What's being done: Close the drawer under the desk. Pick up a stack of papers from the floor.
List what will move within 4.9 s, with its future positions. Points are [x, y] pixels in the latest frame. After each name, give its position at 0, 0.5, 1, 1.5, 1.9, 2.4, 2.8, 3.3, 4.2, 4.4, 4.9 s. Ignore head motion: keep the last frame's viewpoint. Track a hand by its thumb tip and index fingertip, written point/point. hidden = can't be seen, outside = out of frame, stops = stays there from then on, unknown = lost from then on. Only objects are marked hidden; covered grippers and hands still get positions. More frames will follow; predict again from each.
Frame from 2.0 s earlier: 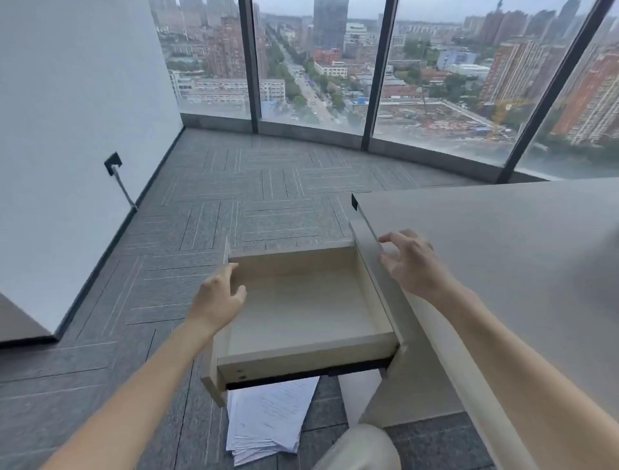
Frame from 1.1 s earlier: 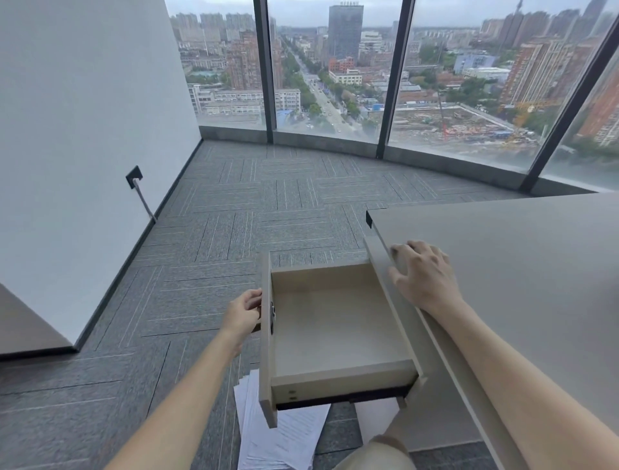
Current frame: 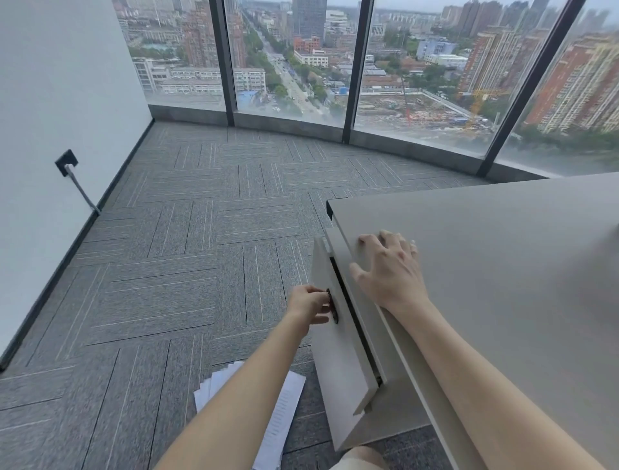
stack of white printed papers: [271, 415] [271, 415] [271, 415] [271, 415] [271, 415] [271, 415] [271, 415] [271, 415] [249, 406] stops
left hand: [329, 298]/[328, 296] [341, 296]/[338, 298] [337, 297]/[337, 300] [331, 297]/[339, 304] [313, 296]/[311, 309] [223, 343]/[215, 359] [172, 381]/[163, 371] [189, 377]/[184, 380] [206, 422]/[194, 420] [202, 424]/[197, 419] [209, 424]/[202, 419]
right hand: [353, 264]/[361, 241] [353, 263]/[362, 242] [353, 262]/[362, 241] [353, 263]/[362, 241] [352, 265]/[362, 247] [301, 326]/[307, 302] [246, 371]/[256, 338] [235, 348]/[240, 339] [268, 409]/[282, 394] [265, 410]/[280, 392] [272, 408]/[292, 395]

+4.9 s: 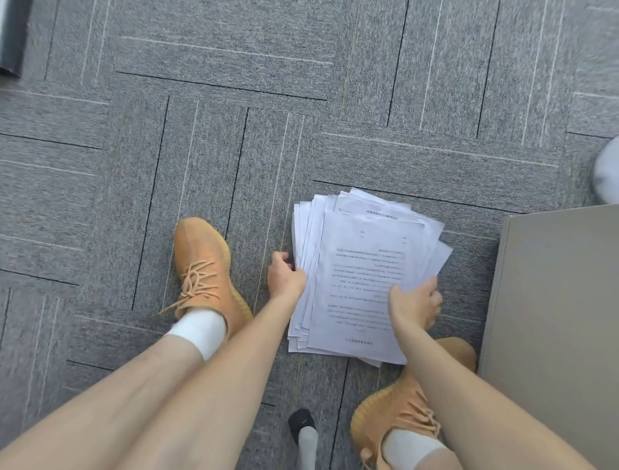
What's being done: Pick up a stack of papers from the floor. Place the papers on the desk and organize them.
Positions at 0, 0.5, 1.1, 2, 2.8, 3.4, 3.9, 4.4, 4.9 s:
stack of white printed papers: [362, 277] [361, 276] [349, 281] [412, 110] hidden hidden hidden hidden hidden
left hand: [299, 271]/[289, 257] [297, 267]/[301, 269] [320, 283]/[314, 282] [270, 131]/[282, 133] unknown
right hand: [396, 287]/[434, 280] [411, 284]/[422, 275] [404, 282]/[396, 262] [601, 141]/[585, 85] unknown

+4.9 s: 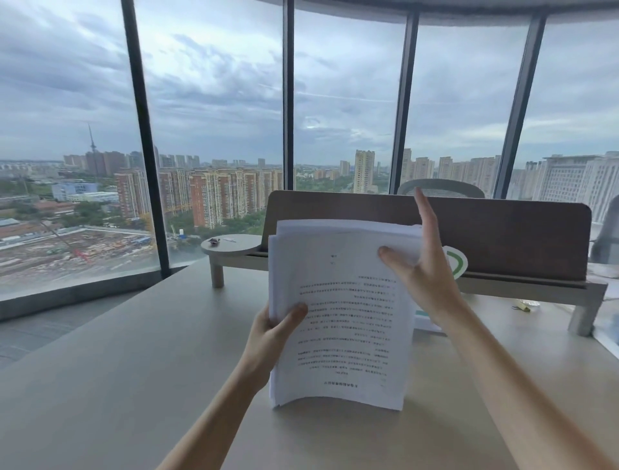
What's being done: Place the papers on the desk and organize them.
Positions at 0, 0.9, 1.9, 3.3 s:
stack of white printed papers: [343, 315] [351, 299] [342, 308] [186, 321]
left hand: [304, 308]/[308, 301] [319, 311]/[322, 310] [313, 352]/[317, 353] [142, 327]/[144, 325]
right hand: [379, 248]/[407, 189] [383, 286]/[382, 274] [362, 346]/[359, 339] [218, 328]/[214, 329]

